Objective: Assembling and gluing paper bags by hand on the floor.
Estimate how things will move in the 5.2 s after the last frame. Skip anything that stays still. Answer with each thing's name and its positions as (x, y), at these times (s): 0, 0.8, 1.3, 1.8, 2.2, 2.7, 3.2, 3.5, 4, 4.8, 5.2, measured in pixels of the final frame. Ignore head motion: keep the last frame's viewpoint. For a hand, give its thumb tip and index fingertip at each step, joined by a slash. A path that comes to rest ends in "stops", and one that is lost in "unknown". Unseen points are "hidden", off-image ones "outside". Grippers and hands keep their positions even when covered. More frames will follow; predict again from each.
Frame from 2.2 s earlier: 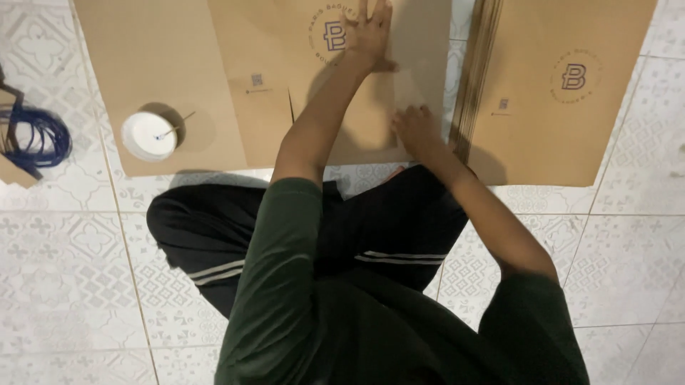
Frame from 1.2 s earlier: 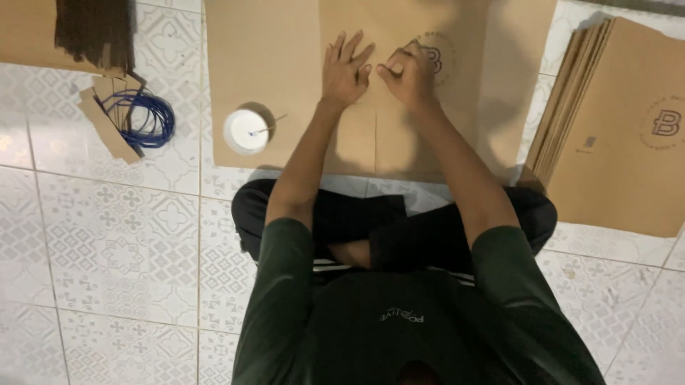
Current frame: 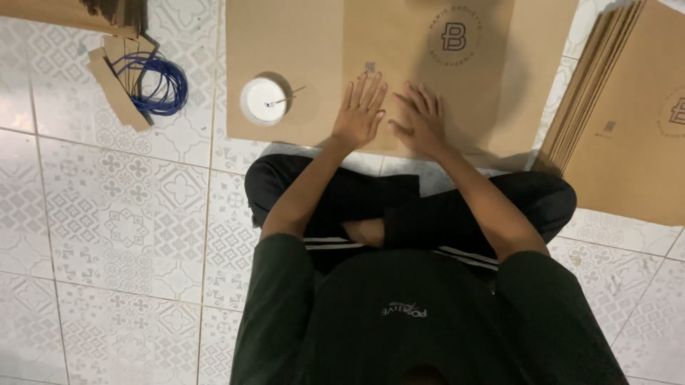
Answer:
brown paper bag with logo: (424, 59) (420, 60) (418, 62) (416, 61) (417, 63) (415, 56) (418, 57) (414, 55) (412, 52) (418, 65) (417, 71)
left hand: (385, 112)/(386, 84) (397, 144)/(382, 80) (379, 109)/(381, 79) (384, 118)/(393, 91) (392, 156)/(389, 89) (389, 157)/(385, 85) (381, 113)/(378, 82) (386, 137)/(376, 84) (390, 147)/(372, 83) (372, 109)/(358, 79) (347, 106)/(341, 98)
right hand: (388, 124)/(394, 95) (387, 120)/(397, 87) (463, 107)/(483, 81) (388, 124)/(390, 96) (374, 142)/(393, 92) (387, 78)/(397, 51) (380, 136)/(380, 106) (383, 114)/(377, 91) outside (418, 116)/(447, 85) (480, 93)/(479, 88)

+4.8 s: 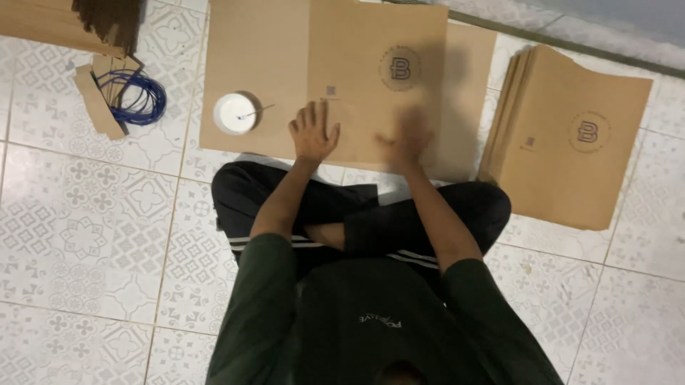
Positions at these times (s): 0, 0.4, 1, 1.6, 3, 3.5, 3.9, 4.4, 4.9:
brown paper bag with logo: (375, 86) (370, 88) (578, 163) (547, 159) (559, 144) stops
brown paper bag sheet with logo: (280, 73) (280, 73) (280, 73) (280, 73) (344, 84) (347, 86) (356, 88) (354, 92) (340, 100)
white glue cup with brush: (234, 113) (234, 113) (234, 113) (234, 113) (234, 113) (234, 113) (234, 113) (233, 117) (178, 128)
left hand: (338, 125)/(325, 99) (317, 123)/(311, 116) (522, 130)/(519, 111) (482, 163)/(485, 139) (405, 169)/(410, 145) (405, 163)/(404, 149) (349, 142)/(350, 129) (261, 132)/(213, 91) (209, 132)/(148, 117)
right hand: (380, 134)/(402, 108) (430, 114)/(429, 112) (667, 210)/(669, 213) (593, 223)/(602, 224) (449, 140)/(460, 133) (472, 138)/(468, 138) (374, 123)/(379, 125) (271, 132)/(279, 131) (242, 138)/(251, 136)

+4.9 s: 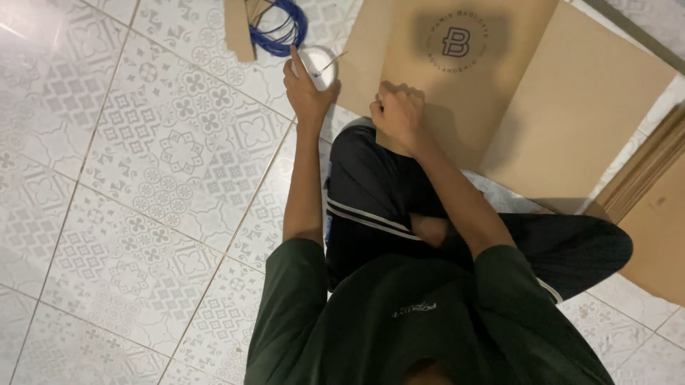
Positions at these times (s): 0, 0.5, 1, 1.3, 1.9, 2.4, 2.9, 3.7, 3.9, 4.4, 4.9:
brown paper bag sheet with logo: (498, 96) (500, 93) (509, 86) (508, 85) (504, 87) (638, 141) (586, 205) (523, 209) (533, 211) (515, 197) (533, 192)
left hand: (338, 81)/(291, 47) (404, 103)/(393, 83) (397, 114)/(406, 79) (398, 110)/(411, 84) (440, 121)/(441, 92) outside (601, 261)/(591, 250) (515, 241)/(487, 239) (524, 241)/(496, 239) (510, 236)/(497, 229) (510, 231)/(505, 215)
right hand: (379, 102)/(385, 101) (398, 90)/(405, 104) (494, 79)/(524, 57) (495, 82)/(524, 62) (537, 89)/(547, 114) outside (633, 258)/(620, 256) (627, 261)/(625, 263) (655, 257)/(654, 257) (538, 228)/(536, 230) (572, 224)/(558, 228)

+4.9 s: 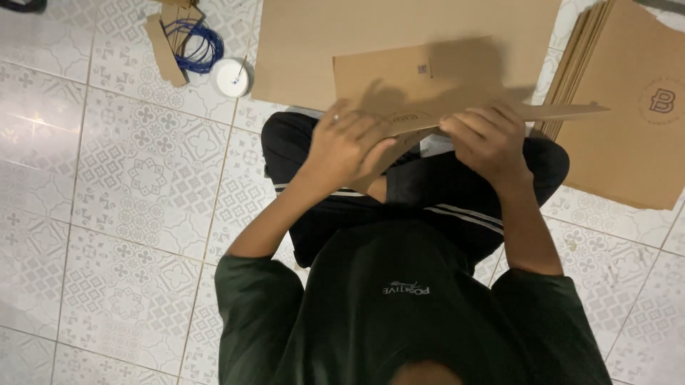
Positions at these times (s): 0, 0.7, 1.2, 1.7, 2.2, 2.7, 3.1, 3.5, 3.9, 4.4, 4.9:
brown paper bag sheet with logo: (423, 107) (438, 98) (434, 92) (409, 103) (421, 95) (430, 102) (411, 84) (437, 90) (464, 45) (421, 41) (407, 43)
left hand: (396, 139)/(389, 127) (351, 104)/(355, 108) (350, 115)/(354, 125) (336, 106)/(335, 110) (327, 65)/(326, 71) (332, 59)/(332, 62) (312, 54)/(316, 61) (259, 51)/outside (314, 31)/(309, 17) (330, 15)/(318, 15) (346, 97)/(324, 75)
right hand: (446, 115)/(442, 126) (487, 100)/(486, 111) (370, 110)/(370, 115) (423, 110)/(434, 120) (534, 126)/(531, 131) (545, 124)/(558, 140) (487, 132)/(506, 119) (582, 119)/(592, 136) (682, 30)/outside (527, 65)/(532, 61) (501, 79)/(509, 77)

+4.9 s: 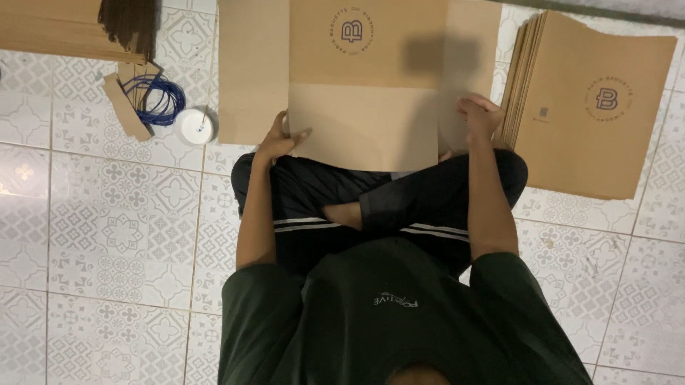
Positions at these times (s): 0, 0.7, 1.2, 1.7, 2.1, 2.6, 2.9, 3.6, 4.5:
brown paper bag sheet with logo: (366, 75) (365, 56) (371, 37) (365, 47) (363, 51) (376, 95) (370, 131) (375, 148) (386, 148)
left hand: (314, 132)/(290, 112) (286, 56)/(296, 53) (294, 39)/(283, 34) (346, 105)/(342, 71) (338, 97)/(331, 94) (362, 132)/(353, 137) (354, 156)/(346, 163) (356, 170)/(343, 179) (374, 178)/(365, 180)
right hand: (460, 98)/(467, 95) (485, 83)/(489, 78) (425, 44)/(432, 50) (361, 97)/(362, 74) (365, 99)/(366, 92) (366, 132)/(363, 125) (377, 151)/(383, 153) (460, 162)/(472, 164) (394, 168)/(397, 174)

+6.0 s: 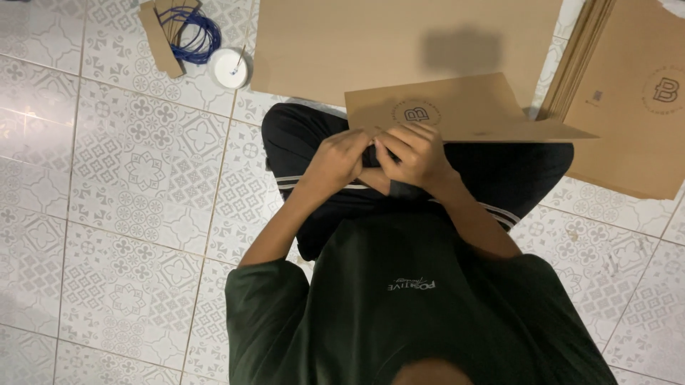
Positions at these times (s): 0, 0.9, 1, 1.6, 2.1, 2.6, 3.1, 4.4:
brown paper bag sheet with logo: (444, 112) (423, 103) (423, 100) (407, 104) (401, 115) (412, 34) (384, 8) (419, 43)
left hand: (362, 138)/(369, 147) (325, 112)/(342, 101) (350, 108)/(361, 96) (415, 135)/(405, 138) (423, 157)/(419, 158) (427, 97)/(423, 66) (354, 77)/(350, 20) (349, 118)/(351, 110)
right hand: (379, 138)/(380, 145) (498, 142)/(500, 142) (491, 140)/(493, 141) (500, 149)/(502, 153) (489, 126)/(482, 112) (507, 64)/(518, 40) (420, 64)/(423, 25) (464, 131)/(462, 119)

